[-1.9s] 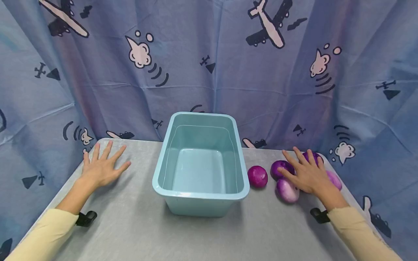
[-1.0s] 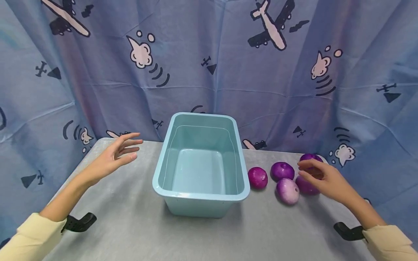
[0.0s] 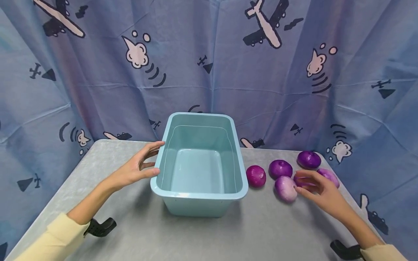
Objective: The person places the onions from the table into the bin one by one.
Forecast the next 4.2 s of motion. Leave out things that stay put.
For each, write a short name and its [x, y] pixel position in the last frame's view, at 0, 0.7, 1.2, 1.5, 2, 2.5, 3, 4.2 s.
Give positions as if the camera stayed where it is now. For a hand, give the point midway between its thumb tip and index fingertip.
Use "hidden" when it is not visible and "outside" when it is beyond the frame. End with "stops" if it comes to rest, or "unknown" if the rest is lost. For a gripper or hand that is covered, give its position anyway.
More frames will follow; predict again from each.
purple onion: [329, 177] [329, 177] [329, 177] [329, 177] [327, 178] [327, 178] [330, 176] [300, 157]
right hand: [302, 181] [332, 180] [341, 180] [339, 178] [334, 174] [331, 176] [333, 174] [307, 157]

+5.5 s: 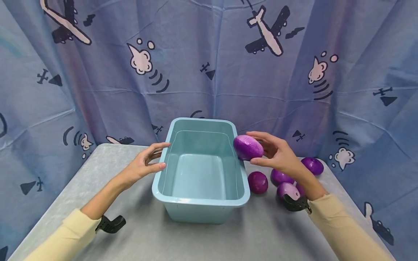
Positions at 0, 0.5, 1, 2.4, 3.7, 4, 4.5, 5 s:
purple onion: [248, 147] [221, 163] [190, 197] stops
light purple onion with white underside: [310, 187] [310, 187] [310, 187] [310, 187] [310, 188] [309, 188] [314, 185] [313, 177]
right hand: [256, 147] [245, 147] [263, 155] [319, 176] [315, 183] [315, 183] [320, 180] [319, 172]

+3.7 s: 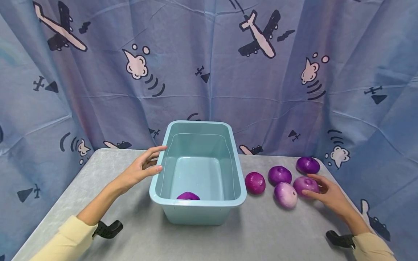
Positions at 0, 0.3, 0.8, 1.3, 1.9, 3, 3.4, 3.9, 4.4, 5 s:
light purple onion with white underside: [306, 187] [305, 187] [310, 183] [308, 176] [293, 168] [263, 155] [252, 151] [233, 149] [204, 195] [204, 195]
right hand: [311, 182] [311, 182] [316, 179] [314, 171] [301, 164] [271, 152] [260, 147] [241, 146] [244, 148] [269, 158]

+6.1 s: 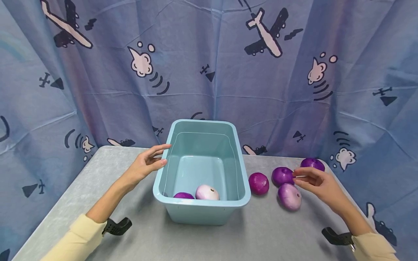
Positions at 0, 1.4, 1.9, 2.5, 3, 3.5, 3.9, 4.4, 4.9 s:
purple and white onion: [289, 196] [290, 196] [290, 196] [293, 195] [299, 184] [288, 175] [278, 168] [271, 164] [263, 158]
right hand: [302, 177] [297, 193] [296, 193] [299, 192] [304, 181] [296, 171] [287, 165] [279, 160] [271, 154]

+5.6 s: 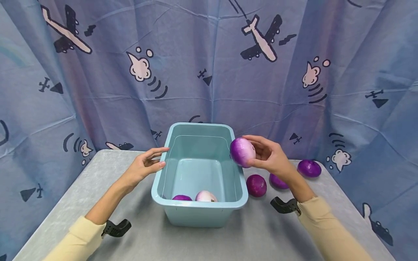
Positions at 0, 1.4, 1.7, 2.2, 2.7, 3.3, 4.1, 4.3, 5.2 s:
purple and white onion: [242, 152] [194, 173] stops
dark purple onion: [279, 181] [279, 181] [279, 181] [279, 181] [279, 181] [279, 181] [281, 178] [281, 177] [279, 170]
right hand: [251, 150] [269, 163] [278, 166] [290, 168] [298, 170] [292, 171] [288, 173] [289, 172] [287, 165]

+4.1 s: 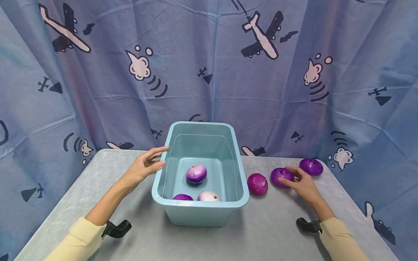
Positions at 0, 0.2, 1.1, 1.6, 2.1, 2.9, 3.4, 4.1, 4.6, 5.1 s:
dark purple onion: [282, 178] [282, 176] [281, 169] [274, 165] [268, 156] [249, 151] [232, 153] [194, 184] stops
right hand: [289, 172] [290, 171] [288, 164] [282, 160] [277, 152] [257, 147] [240, 148] [257, 156] [271, 170] [267, 176]

